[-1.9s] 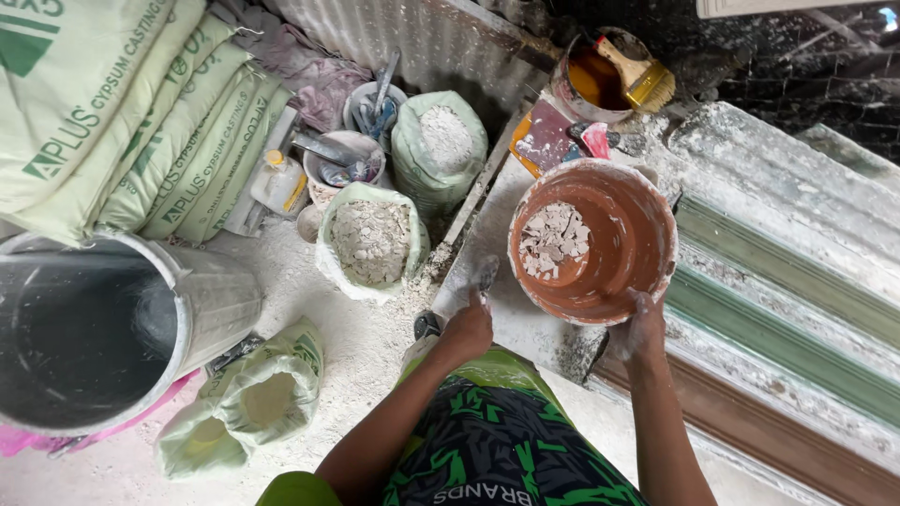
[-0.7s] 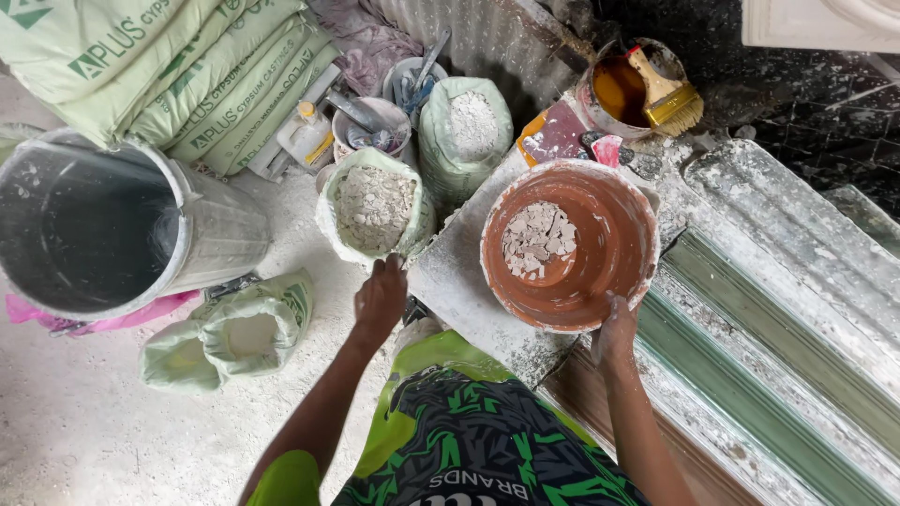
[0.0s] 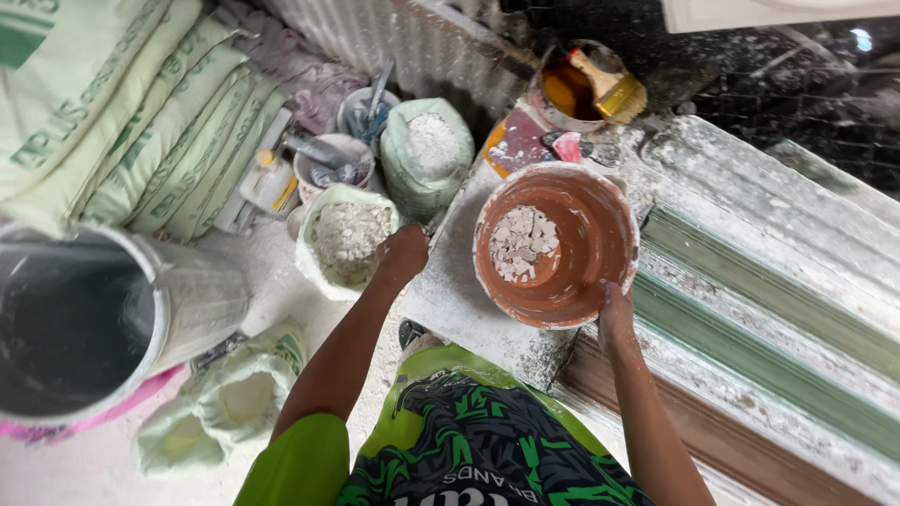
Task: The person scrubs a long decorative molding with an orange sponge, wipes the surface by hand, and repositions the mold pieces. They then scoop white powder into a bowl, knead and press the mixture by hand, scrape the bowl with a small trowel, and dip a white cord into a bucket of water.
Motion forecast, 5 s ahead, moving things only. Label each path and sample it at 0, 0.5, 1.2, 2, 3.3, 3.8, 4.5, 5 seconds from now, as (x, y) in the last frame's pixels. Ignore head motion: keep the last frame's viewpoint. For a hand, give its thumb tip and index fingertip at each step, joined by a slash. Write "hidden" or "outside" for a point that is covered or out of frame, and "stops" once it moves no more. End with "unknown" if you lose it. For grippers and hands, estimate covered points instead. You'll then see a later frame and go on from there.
terracotta plastic bowl: (555, 246) (556, 251) (571, 295) (379, 301) (346, 202) (381, 202) (453, 242) (462, 231)
small trowel with dark handle: (425, 287) (466, 265) (515, 171) stops
left hand: (428, 238)/(422, 231) (468, 280)/(476, 275) (527, 235)/(522, 195) (287, 324)/(319, 303) (402, 231)/(336, 188) (279, 221)/(299, 211) (376, 228)/(384, 212) (387, 226)/(399, 218)
right hand: (607, 282)/(608, 268) (605, 290)/(603, 276) (629, 335)/(628, 319) (461, 215)/(429, 223) (404, 217)/(363, 179) (470, 179)/(442, 161) (533, 222)/(520, 208) (593, 245)/(600, 233)

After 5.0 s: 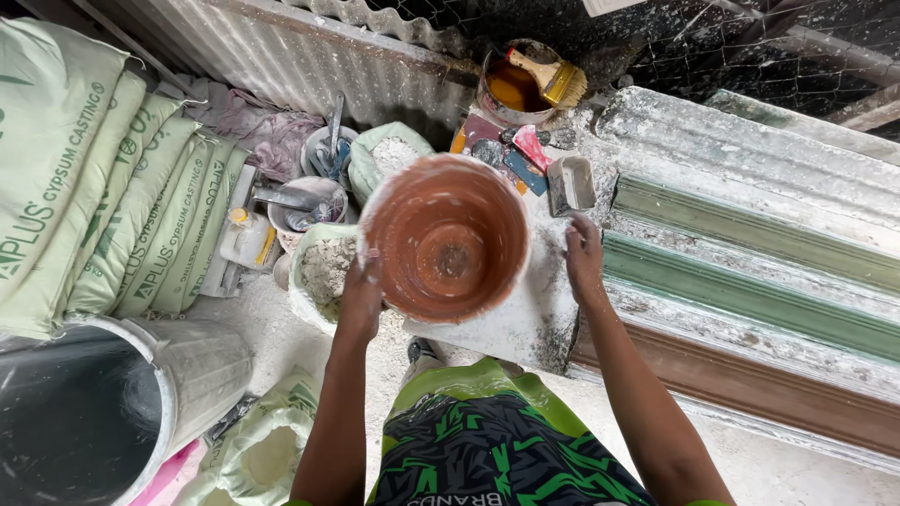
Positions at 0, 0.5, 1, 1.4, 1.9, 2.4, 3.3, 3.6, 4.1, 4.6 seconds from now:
terracotta plastic bowl: (444, 239) (409, 200) (394, 165) (389, 152) (402, 169) (397, 151) stops
left hand: (372, 251)/(381, 242) (352, 235)/(350, 226) (340, 204)/(334, 199) (361, 190)/(356, 202) (387, 197)/(395, 207) (482, 272)/(476, 233) (401, 404)/(434, 410) (336, 489)/(346, 468) outside (106, 369)/(101, 374)
right hand: (571, 225)/(574, 212) (549, 197)/(606, 183) (566, 211)/(594, 209) (560, 240)/(602, 235) (564, 315)/(585, 299) (480, 252)/(460, 258) (444, 378)/(437, 371) (382, 417)/(378, 422) (288, 477)/(298, 474) (250, 410)/(254, 397)

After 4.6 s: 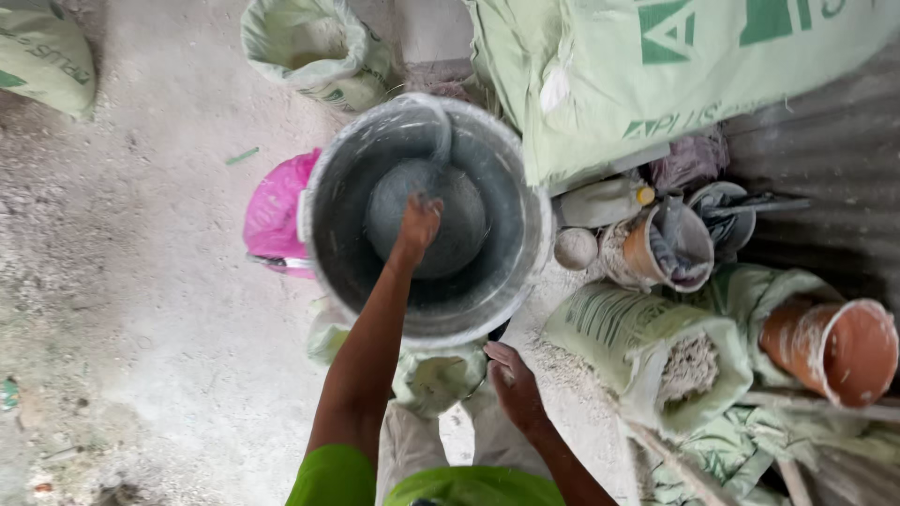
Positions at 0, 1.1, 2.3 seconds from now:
white fiber cord: (440, 141) (404, 242) (466, 360)
left hand: (445, 190)/(425, 177) (475, 290)/(486, 312) (406, 255)/(430, 251)
right hand: (491, 358)/(491, 341) (474, 356)/(482, 328) (508, 499)/outside

